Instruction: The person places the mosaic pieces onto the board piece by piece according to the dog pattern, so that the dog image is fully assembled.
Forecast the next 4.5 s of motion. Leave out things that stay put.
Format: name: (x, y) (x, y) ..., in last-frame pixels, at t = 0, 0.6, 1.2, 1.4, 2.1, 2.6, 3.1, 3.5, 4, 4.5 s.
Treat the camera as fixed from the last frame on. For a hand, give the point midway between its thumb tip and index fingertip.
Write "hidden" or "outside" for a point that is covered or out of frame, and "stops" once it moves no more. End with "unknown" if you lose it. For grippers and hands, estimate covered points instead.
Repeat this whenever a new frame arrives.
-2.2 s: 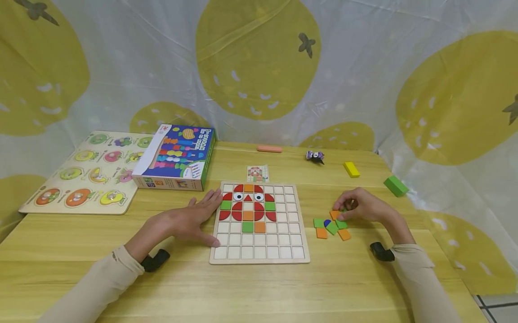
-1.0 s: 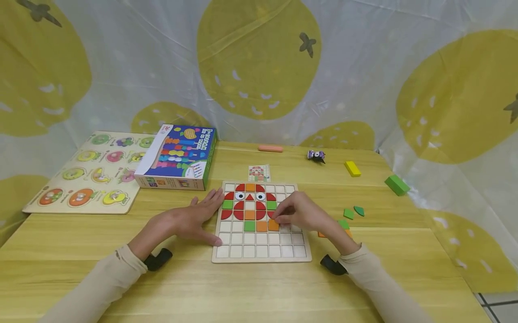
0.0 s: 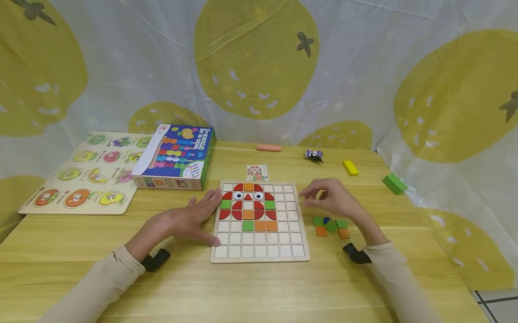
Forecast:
teal quarter-circle tile: (357, 210) (357, 210) (328, 205) (310, 207) (284, 226) stops
right hand: (298, 203) (354, 213) (325, 203) (307, 205) (275, 221) (275, 223) (276, 219) (308, 211) (323, 220) (323, 225)

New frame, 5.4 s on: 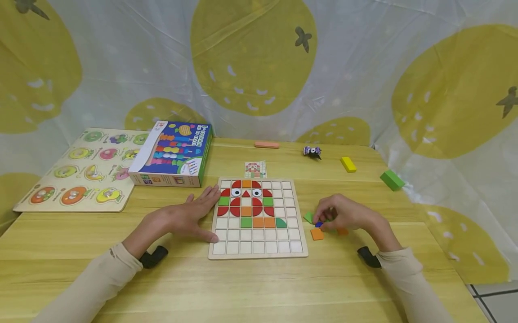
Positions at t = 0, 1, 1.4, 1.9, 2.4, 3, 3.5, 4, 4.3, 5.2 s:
blue half-circle tile: (319, 224) (316, 218) (318, 212) (311, 211) (295, 216) (291, 221) stops
right hand: (313, 228) (312, 222) (314, 217) (301, 215) (289, 223) (286, 221) (285, 222) (288, 223) (289, 225) (303, 216)

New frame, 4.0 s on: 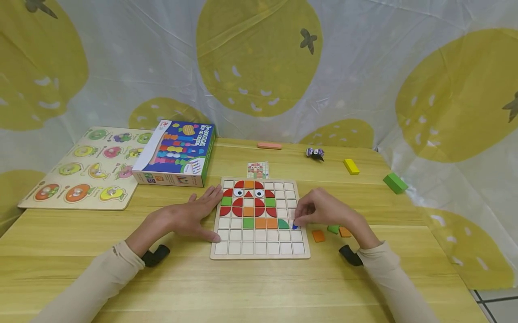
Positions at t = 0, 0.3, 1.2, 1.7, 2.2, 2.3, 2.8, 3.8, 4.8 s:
green square tile: hidden hidden (311, 217) (309, 218) (307, 211) (298, 211) (251, 234) stops
right hand: (290, 224) (291, 226) (306, 217) (307, 219) (301, 209) (293, 210) (249, 232) (246, 234) (314, 237)

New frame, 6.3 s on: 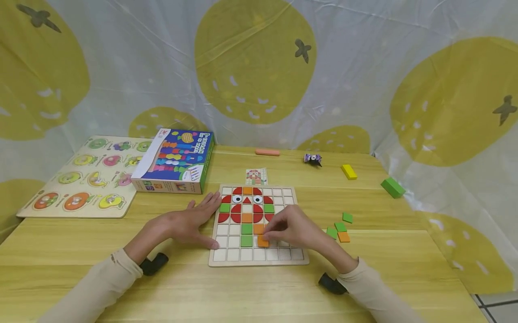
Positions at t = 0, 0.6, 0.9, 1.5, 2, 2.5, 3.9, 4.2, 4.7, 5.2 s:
orange square tile: (343, 237) (343, 237) (343, 237) (343, 237) (343, 237) (343, 237) (271, 241) stops
right hand: (258, 239) (255, 241) (255, 239) (333, 234) (339, 239) (340, 240) (266, 240) (271, 235) (329, 214) (347, 215)

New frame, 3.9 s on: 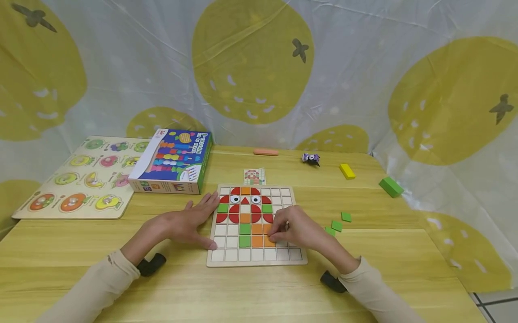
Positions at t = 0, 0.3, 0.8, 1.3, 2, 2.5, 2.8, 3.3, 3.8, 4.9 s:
green square tile: (346, 216) (346, 216) (347, 216) (348, 217) (346, 216) (343, 213) (316, 219) (283, 239) stops
right hand: (264, 240) (270, 235) (327, 214) (345, 215) (344, 219) (339, 212) (314, 218) (280, 237) (277, 239) (332, 227)

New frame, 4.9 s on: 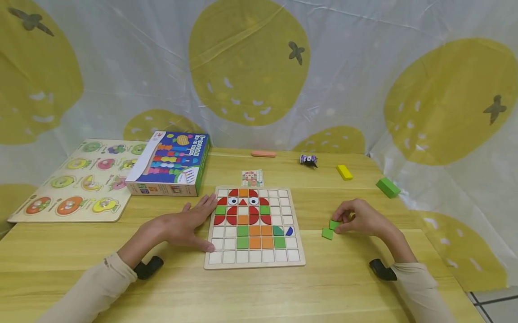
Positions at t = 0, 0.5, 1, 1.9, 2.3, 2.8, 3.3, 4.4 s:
green square tile: (334, 225) (333, 223) (308, 220) (243, 256) stops
green square tile: (327, 233) (327, 233) (327, 233) (327, 233) (327, 233) (327, 233) (326, 233) (308, 238)
right hand: (330, 228) (329, 227) (304, 220) (237, 255) (238, 255) (297, 231) (320, 235) (303, 236)

